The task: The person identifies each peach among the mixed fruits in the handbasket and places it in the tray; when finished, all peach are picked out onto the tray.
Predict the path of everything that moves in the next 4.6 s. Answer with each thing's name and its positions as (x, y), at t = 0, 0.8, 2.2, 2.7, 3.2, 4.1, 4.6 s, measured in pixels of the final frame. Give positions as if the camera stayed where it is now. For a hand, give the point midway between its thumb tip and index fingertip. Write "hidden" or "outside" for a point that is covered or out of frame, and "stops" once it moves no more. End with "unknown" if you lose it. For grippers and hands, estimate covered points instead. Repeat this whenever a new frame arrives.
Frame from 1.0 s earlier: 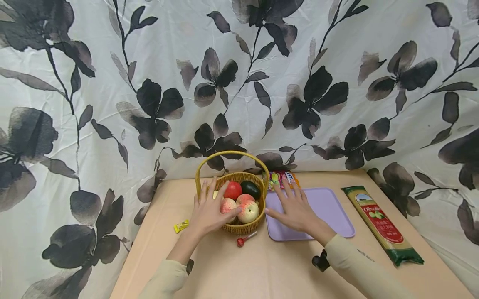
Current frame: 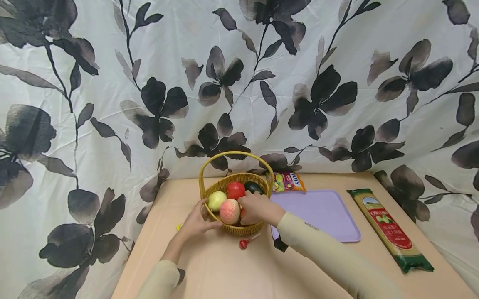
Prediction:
pink peach: (251, 213) (253, 205) (283, 229) stops
right hand: (240, 215) (251, 206) (278, 232) (276, 233) (277, 231) (276, 232) (249, 211)

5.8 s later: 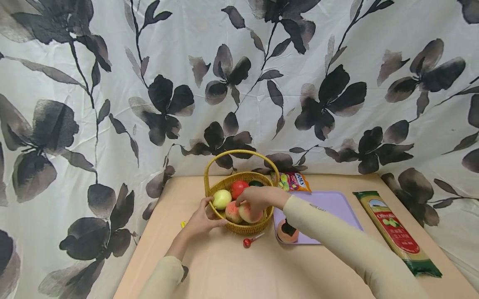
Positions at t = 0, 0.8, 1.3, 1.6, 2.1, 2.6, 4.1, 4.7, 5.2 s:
pink peach: (251, 213) (292, 210) (311, 225) (313, 231) (311, 231) stops
right hand: (245, 214) (288, 213) (308, 226) (308, 232) (307, 234) (306, 235) (249, 202) (254, 203) (253, 205)

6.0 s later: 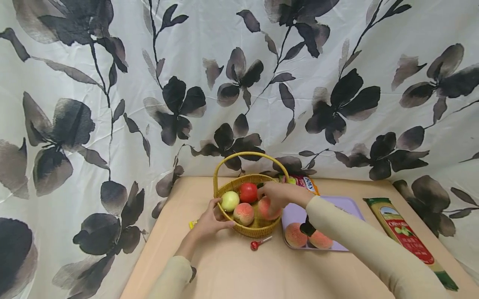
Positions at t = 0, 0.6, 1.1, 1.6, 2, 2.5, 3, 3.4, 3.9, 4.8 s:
pink peach: (269, 208) (332, 213) (336, 222) (341, 230) (345, 237) stops
right hand: (263, 210) (324, 218) unknown

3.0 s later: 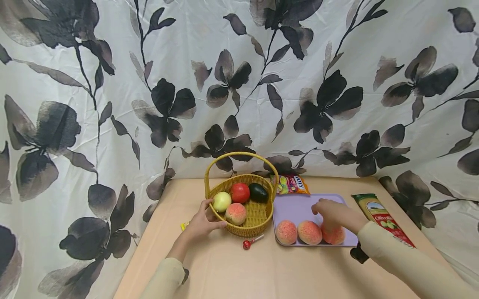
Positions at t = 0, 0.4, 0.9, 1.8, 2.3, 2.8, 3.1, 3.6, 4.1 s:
pink peach: (236, 214) (236, 214) (236, 214) (234, 215) (237, 213) (262, 209) (297, 204) (354, 213) hidden
right hand: (320, 226) (279, 207) (238, 200) (229, 217) (231, 215) (259, 212) (293, 209) (351, 217) unknown

